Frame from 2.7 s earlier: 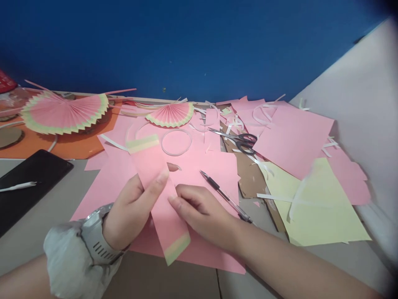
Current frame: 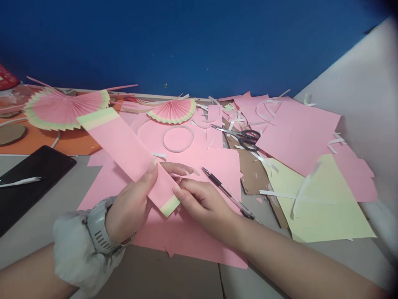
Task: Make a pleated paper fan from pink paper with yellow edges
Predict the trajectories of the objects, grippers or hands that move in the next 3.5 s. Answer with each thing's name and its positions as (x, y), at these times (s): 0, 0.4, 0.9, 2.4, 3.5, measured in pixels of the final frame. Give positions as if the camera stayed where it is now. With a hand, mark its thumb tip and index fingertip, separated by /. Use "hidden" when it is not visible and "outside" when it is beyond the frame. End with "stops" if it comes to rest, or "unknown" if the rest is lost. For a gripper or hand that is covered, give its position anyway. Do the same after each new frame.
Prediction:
pink paper with yellow edges: (133, 162) (125, 156) (138, 167) (156, 153) (163, 203)
left hand: (155, 160)/(186, 172) (148, 157)/(182, 177) (139, 152)/(169, 165) (100, 95)/(113, 93) (132, 178)/(144, 175)
right hand: (174, 188)/(189, 209) (175, 188)/(178, 215) (174, 220)/(165, 179) (196, 157)/(191, 161) (196, 188)/(178, 173)

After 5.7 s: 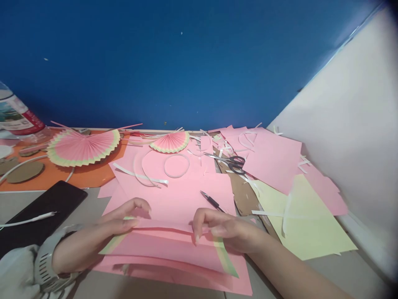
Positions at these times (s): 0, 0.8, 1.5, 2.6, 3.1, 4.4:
pink paper with yellow edges: (169, 246) (191, 274) (193, 275) (186, 280) (186, 284) (189, 295)
left hand: (141, 216)/(147, 228) (166, 241)/(174, 236) (171, 242)/(171, 247) (174, 239)/(172, 240) (170, 240)/(178, 229) (173, 241)/(150, 258)
right hand: (212, 232)/(199, 235) (187, 266)/(182, 258) (178, 252)/(190, 256) (173, 242)/(179, 250) (170, 241)/(180, 252) (176, 231)/(181, 245)

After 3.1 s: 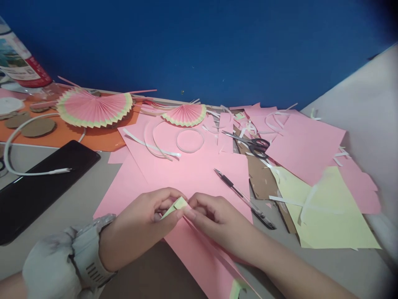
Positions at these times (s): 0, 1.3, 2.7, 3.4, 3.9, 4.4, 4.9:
pink paper with yellow edges: (199, 251) (201, 260) (203, 267) (206, 267) (203, 263) (202, 264) (201, 266)
left hand: (184, 211)/(190, 201) (186, 211)/(163, 223) (183, 215)/(168, 231) (185, 211)/(170, 231) (183, 209)/(165, 222) (181, 207)/(165, 220) (183, 204)/(163, 218)
right hand: (185, 211)/(193, 222) (189, 203)/(194, 216) (189, 210)/(193, 221) (188, 210)/(197, 224) (190, 208)/(203, 222) (187, 213)/(201, 224) (187, 213)/(201, 225)

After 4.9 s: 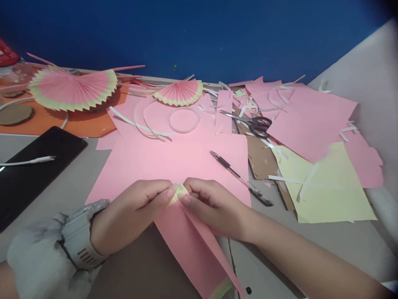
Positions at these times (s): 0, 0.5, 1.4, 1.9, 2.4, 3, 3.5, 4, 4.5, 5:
pink paper with yellow edges: (195, 244) (196, 242) (195, 242) (196, 240) (195, 239) (196, 244) (191, 248) (193, 240) (191, 228) (188, 219)
left hand: (176, 187)/(156, 201) (176, 189)/(156, 201) (170, 190)/(159, 207) (164, 188)/(160, 210) (172, 188)/(157, 204) (178, 192)/(160, 208) (180, 195)/(163, 210) (177, 184)/(158, 202) (171, 178)/(158, 197) (166, 172)/(156, 190)
right hand: (181, 195)/(196, 206) (181, 196)/(194, 206) (181, 194)/(196, 204) (182, 196)/(194, 206) (182, 197)/(193, 206) (181, 187)/(186, 201) (180, 187)/(189, 199) (179, 189)/(199, 201) stops

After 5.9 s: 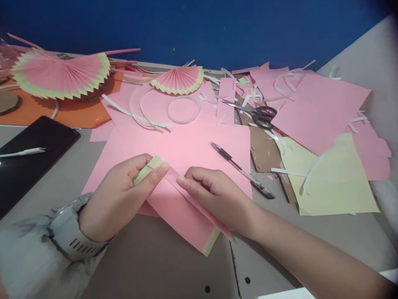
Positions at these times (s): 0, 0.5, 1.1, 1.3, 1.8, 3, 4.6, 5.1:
pink paper with yellow edges: (184, 204) (182, 204) (179, 195) (179, 194) (176, 191) (166, 183) (162, 178) (168, 158)
left hand: (167, 166)/(149, 183) (165, 162)/(148, 182) (160, 156)/(145, 178) (161, 157)/(148, 178) (155, 153)/(142, 175) unknown
right hand: (179, 178)/(198, 195) (180, 178)/(196, 195) (181, 178)/(196, 195) (182, 179)/(196, 195) (184, 177)/(195, 193) (183, 177)/(196, 194) (184, 179)/(195, 191) (213, 148)/(215, 159)

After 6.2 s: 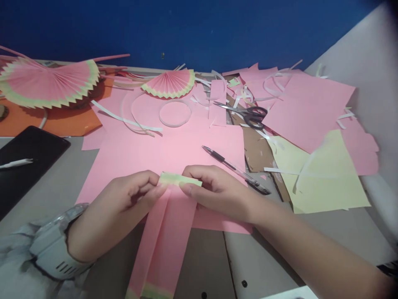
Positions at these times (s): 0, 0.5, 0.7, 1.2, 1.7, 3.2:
pink paper with yellow edges: (165, 234) (161, 238) (158, 239) (153, 236) (153, 241) (157, 239)
left hand: (163, 189)/(148, 203) (160, 184)/(144, 202) (160, 181)/(140, 200) (160, 179)/(139, 198) (162, 186)/(141, 205) unknown
right hand: (181, 185)/(194, 196) (177, 189)/(187, 199) (177, 186)/(186, 198) (176, 188)/(189, 199) (173, 191)/(181, 202) (182, 184)/(188, 195)

